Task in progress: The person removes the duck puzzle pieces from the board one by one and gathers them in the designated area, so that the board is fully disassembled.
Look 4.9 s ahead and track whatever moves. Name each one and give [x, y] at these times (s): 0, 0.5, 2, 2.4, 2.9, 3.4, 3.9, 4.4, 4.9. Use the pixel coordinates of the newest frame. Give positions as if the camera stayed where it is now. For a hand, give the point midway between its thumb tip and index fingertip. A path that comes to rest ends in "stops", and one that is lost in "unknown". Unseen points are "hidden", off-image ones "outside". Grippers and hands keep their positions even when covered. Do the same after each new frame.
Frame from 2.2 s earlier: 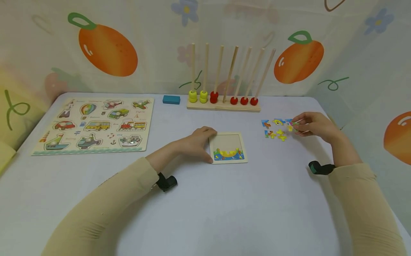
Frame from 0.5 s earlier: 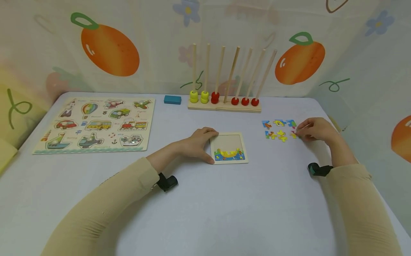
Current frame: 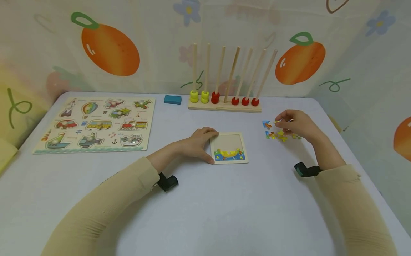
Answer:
thin wooden toothpick: [278, 122] [259, 127] [230, 144] hidden hidden hidden hidden hidden hidden
right hand: [271, 123] [244, 132] [218, 152] [218, 154] [218, 154] [218, 154] [217, 153] [218, 150] [217, 148]

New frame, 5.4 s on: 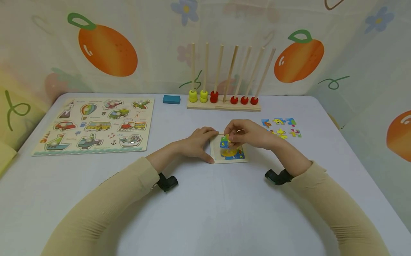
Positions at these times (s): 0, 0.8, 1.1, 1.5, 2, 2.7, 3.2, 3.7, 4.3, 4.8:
blue and green corner puzzle piece: [225, 142] [254, 131] [265, 130] [271, 136] [272, 143] stops
right hand: [224, 137] [253, 127] [263, 127] [269, 131] [269, 138] [268, 140] [269, 139] [267, 128] [252, 128] [239, 137]

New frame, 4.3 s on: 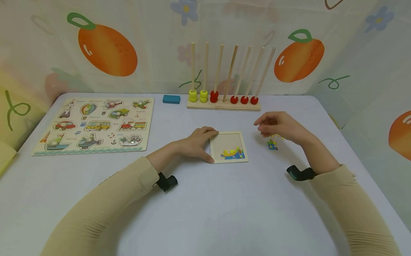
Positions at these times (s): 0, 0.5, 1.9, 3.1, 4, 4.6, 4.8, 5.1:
yellow and blue edge puzzle piece: [229, 154] [229, 154] [229, 154] [229, 154] [228, 153] [229, 150] [233, 145] [242, 140]
right hand: [252, 127] [239, 137] [225, 155] [225, 155] [225, 153] [225, 146] [231, 141] [240, 136]

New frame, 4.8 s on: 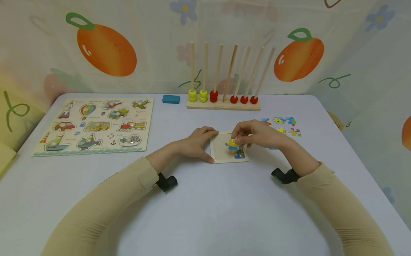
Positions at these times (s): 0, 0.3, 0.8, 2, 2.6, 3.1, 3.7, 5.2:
yellow and blue edge puzzle piece: [232, 144] [242, 139] [261, 132] [286, 142] stops
right hand: [231, 141] [240, 136] [259, 129] [285, 139] [283, 143] [284, 143] [284, 139] [250, 139]

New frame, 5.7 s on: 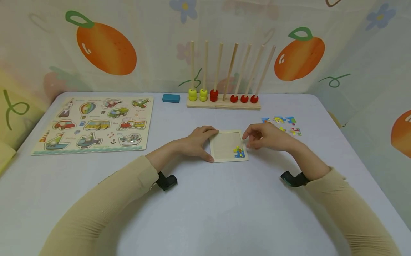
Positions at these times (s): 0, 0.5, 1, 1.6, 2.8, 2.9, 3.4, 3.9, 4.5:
blue and yellow corner puzzle piece: [239, 152] [239, 152] [239, 152] [238, 152] [238, 150] [240, 148] [259, 134] [283, 129] [298, 135]
thin wooden toothpick: hidden hidden hidden hidden hidden [250, 137] [272, 125] [298, 121] [305, 126]
right hand: [241, 143] [236, 148] [236, 151] [236, 152] [237, 145] [238, 144] [256, 130] [280, 125] [294, 131]

